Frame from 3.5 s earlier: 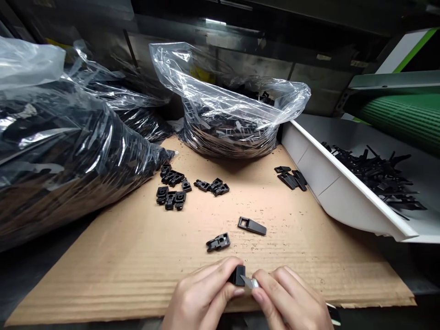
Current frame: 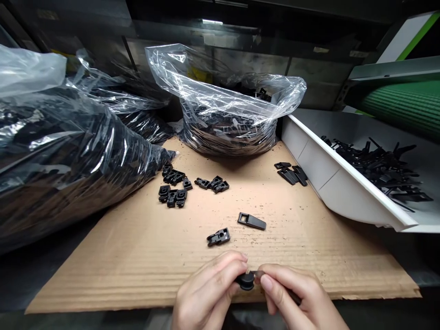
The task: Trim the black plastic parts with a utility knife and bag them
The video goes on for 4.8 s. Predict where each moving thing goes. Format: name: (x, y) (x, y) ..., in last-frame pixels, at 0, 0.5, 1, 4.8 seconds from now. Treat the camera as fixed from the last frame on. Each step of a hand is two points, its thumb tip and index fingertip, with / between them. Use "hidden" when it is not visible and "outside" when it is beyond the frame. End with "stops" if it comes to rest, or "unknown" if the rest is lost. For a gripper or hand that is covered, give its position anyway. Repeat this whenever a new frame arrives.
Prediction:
black plastic buckle clip: (245, 280) (245, 278) (242, 261) hidden
black plastic buckle clip: (218, 237) (218, 237) (218, 237) (251, 270)
left hand: (232, 285)/(248, 271) (238, 284)/(252, 269) (244, 271)/(249, 258) (253, 274)/(266, 263)

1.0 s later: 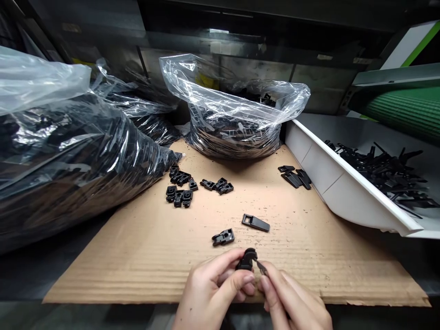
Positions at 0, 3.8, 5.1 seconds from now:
black plastic buckle clip: (223, 237) (257, 269) (258, 259)
left hand: (250, 270)/(254, 257) (257, 274)/(271, 262) (262, 268)/(260, 240)

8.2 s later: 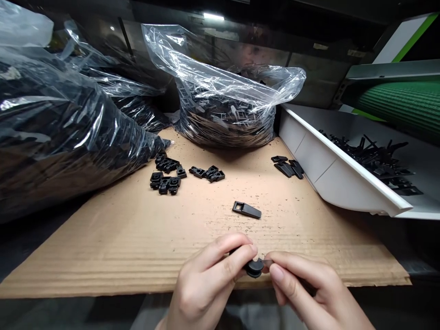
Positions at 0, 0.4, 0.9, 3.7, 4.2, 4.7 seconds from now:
flat black plastic lever: (247, 210) (247, 210) (247, 210) (265, 237) (258, 260) (259, 241)
left hand: (238, 266)/(259, 254) (241, 268)/(266, 259) (254, 276)/(267, 262) (261, 225)/(262, 225) (254, 249)/(262, 252) (252, 240)/(264, 239)
right hand: (271, 267)/(270, 299) (273, 315)/outside unknown

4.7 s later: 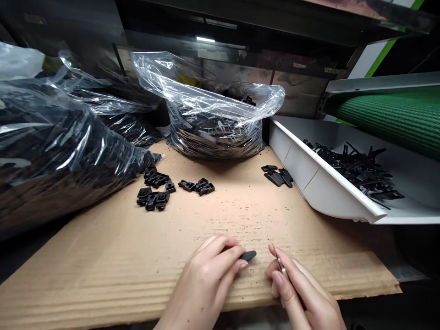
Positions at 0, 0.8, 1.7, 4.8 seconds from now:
flat black plastic lever: (247, 257) (241, 259) (241, 257) (248, 268)
left hand: (240, 256)/(252, 254) (236, 269)/(244, 268) (235, 269)/(245, 268) (249, 269)/(260, 286)

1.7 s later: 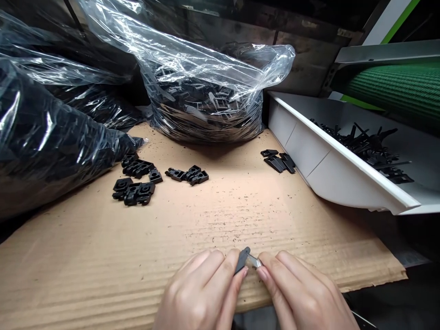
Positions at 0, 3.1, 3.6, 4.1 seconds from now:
utility knife: (255, 262) hidden (280, 269) (269, 288)
flat black plastic lever: (241, 260) (250, 276) (254, 287) (254, 281)
left hand: (234, 272)/(246, 268) (252, 276)/(266, 295) (252, 288)/(260, 321) (254, 288)/(261, 318)

